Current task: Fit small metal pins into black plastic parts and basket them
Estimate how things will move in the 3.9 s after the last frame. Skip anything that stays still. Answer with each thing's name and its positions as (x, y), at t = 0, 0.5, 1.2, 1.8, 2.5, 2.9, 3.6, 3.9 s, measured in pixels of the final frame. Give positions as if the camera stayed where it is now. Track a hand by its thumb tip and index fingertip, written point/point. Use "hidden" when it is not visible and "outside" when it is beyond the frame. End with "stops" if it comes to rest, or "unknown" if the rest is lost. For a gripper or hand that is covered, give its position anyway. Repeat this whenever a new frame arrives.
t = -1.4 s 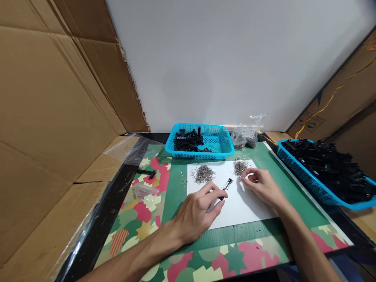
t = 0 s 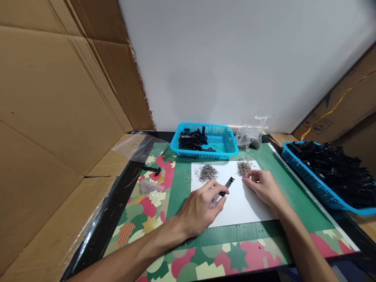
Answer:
black plastic part: (227, 186) (227, 186) (231, 195) (225, 203) (225, 193) (226, 201) (230, 203) (229, 201)
left hand: (224, 199)/(229, 196) (224, 198)/(229, 197) (230, 200)/(229, 201) (233, 201)/(226, 205) (230, 198)/(228, 198) (232, 204)/(233, 198) (235, 206)/(237, 202) (234, 205)/(236, 209)
right hand: (244, 178)/(244, 181) (247, 175)/(247, 178) (239, 198)/(241, 202) (230, 202)/(230, 206) (230, 197)/(229, 198) (239, 193)/(240, 199) (235, 195)/(240, 206) (235, 193)/(235, 199)

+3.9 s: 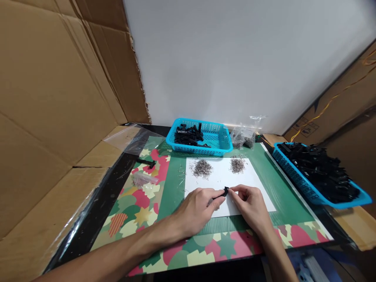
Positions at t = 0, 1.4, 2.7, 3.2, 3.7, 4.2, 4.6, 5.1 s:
black plastic part: (222, 194) (222, 196) (228, 197) (215, 183) (217, 181) (216, 172) stops
thin metal rod tool: hidden (242, 189) (240, 176) (231, 185) (227, 181) stops
left hand: (226, 198)/(228, 202) (225, 198)/(226, 205) (226, 197)/(224, 211) (220, 193)/(226, 182) (218, 189)/(224, 183) (214, 180)/(215, 184) (219, 183)/(216, 187) (220, 185)/(215, 185)
right hand: (228, 188)/(227, 194) (240, 174)/(241, 191) (229, 170)/(236, 188) (238, 176)/(238, 185) (235, 176)/(235, 178) (241, 174)/(237, 169) (249, 172)/(250, 160) (236, 174)/(233, 177)

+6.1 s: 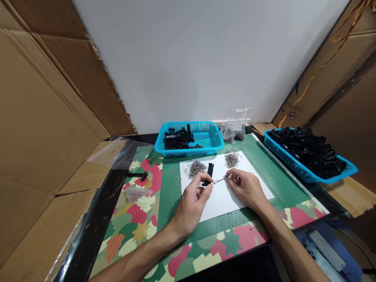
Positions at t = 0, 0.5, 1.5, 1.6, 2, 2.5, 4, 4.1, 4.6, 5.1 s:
black plastic part: (209, 173) (209, 173) (228, 197) (225, 194) (216, 185) (204, 172) (207, 174) (207, 174) (208, 174) (202, 171)
thin metal rod tool: (220, 179) (220, 180) (221, 185) stops
left hand: (214, 184)/(212, 185) (212, 182)/(213, 185) (221, 210)/(231, 202) (218, 208)/(230, 199) (215, 201)/(222, 195) (208, 182)/(213, 185) (208, 187)/(215, 187) (208, 187)/(215, 187) (208, 187)/(216, 187) (210, 184)/(213, 184)
right hand: (227, 178)/(226, 179) (227, 180)/(226, 181) (227, 165)/(228, 167) (227, 166)/(227, 169) (225, 170)/(226, 174) (220, 173)/(218, 177) (226, 161)/(227, 165) (227, 162)/(228, 165) (224, 163)/(225, 167) (214, 170)/(217, 175)

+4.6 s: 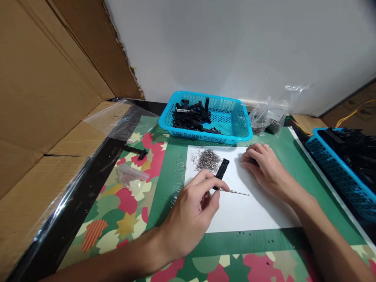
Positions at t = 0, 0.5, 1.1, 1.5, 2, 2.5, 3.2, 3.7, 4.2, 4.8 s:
black plastic part: (222, 172) (215, 167) (211, 162) (210, 164) (207, 164) (207, 163) (212, 166) (222, 185) (223, 187) (224, 188)
left hand: (219, 191)/(230, 194) (223, 190)/(227, 189) (223, 186)/(221, 183) (220, 184)/(217, 186) (218, 183)/(217, 187) (220, 182)/(218, 183) (215, 180)/(219, 171) (228, 194)/(230, 179) (228, 195)/(232, 184) (228, 197)/(233, 187)
right hand: (245, 160)/(245, 165) (235, 172)/(236, 178) (223, 184)/(226, 190) (221, 184)/(223, 188) (220, 182)/(219, 189) (221, 180)/(222, 185) (232, 175)/(232, 180) (235, 177)/(239, 185) (233, 179)/(237, 186) (235, 180)/(238, 187)

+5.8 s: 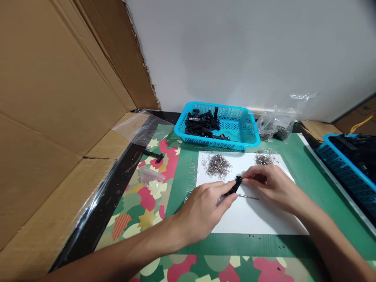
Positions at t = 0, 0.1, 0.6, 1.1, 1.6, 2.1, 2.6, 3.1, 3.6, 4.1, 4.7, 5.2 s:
black plastic part: (232, 188) (231, 188) (230, 187) (232, 188) (235, 185) (238, 186) (238, 186) (237, 185) (239, 178) (271, 159) (325, 173) (327, 173)
thin metal rod tool: (245, 197) (245, 197) (242, 194) (263, 176) (252, 174) (260, 164) (257, 165) (269, 165) hidden hidden hidden hidden
left hand: (237, 194)/(242, 189) (237, 193)/(242, 189) (236, 192)/(243, 184) (237, 195)/(243, 191) (237, 191)/(239, 180) (238, 191)/(242, 181) (237, 193)/(242, 185) (236, 190)/(241, 179) (230, 189)/(234, 172) (228, 181)/(225, 160) (229, 184)/(234, 184) (227, 188)/(235, 194)
right hand: (243, 179)/(243, 184) (244, 181)/(243, 184) (251, 187)/(251, 194) (262, 172)/(267, 175) (249, 172)/(252, 177) (245, 164)/(252, 172) (244, 165)/(252, 176) (264, 153)/(266, 168) (247, 165)/(243, 174) (269, 155)/(261, 155) (320, 163)/(327, 178) (271, 132)/(261, 142)

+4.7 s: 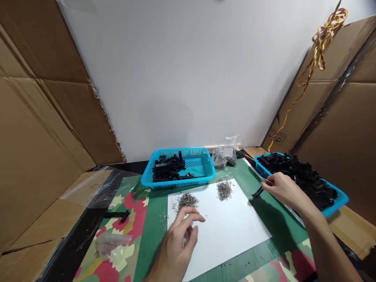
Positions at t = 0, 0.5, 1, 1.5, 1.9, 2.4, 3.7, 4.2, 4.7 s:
black plastic part: hidden hidden hidden (198, 205) (193, 210) (195, 216) (196, 237) (199, 235) (201, 237)
left hand: (199, 224)/(205, 222) (198, 229)/(207, 232) (196, 238)/(207, 239) (198, 228)/(194, 207) (191, 214)/(194, 212) (183, 207)/(195, 218) (192, 213)/(202, 231) (191, 215)/(198, 228) (191, 215)/(198, 230)
right hand: (261, 182)/(269, 192) (222, 169)/(220, 176) (190, 181)/(189, 181) (195, 214)/(196, 209) (208, 216)/(209, 215) (211, 221)/(214, 224) (206, 218)/(211, 220) (195, 221)/(198, 220) (194, 222)/(197, 222)

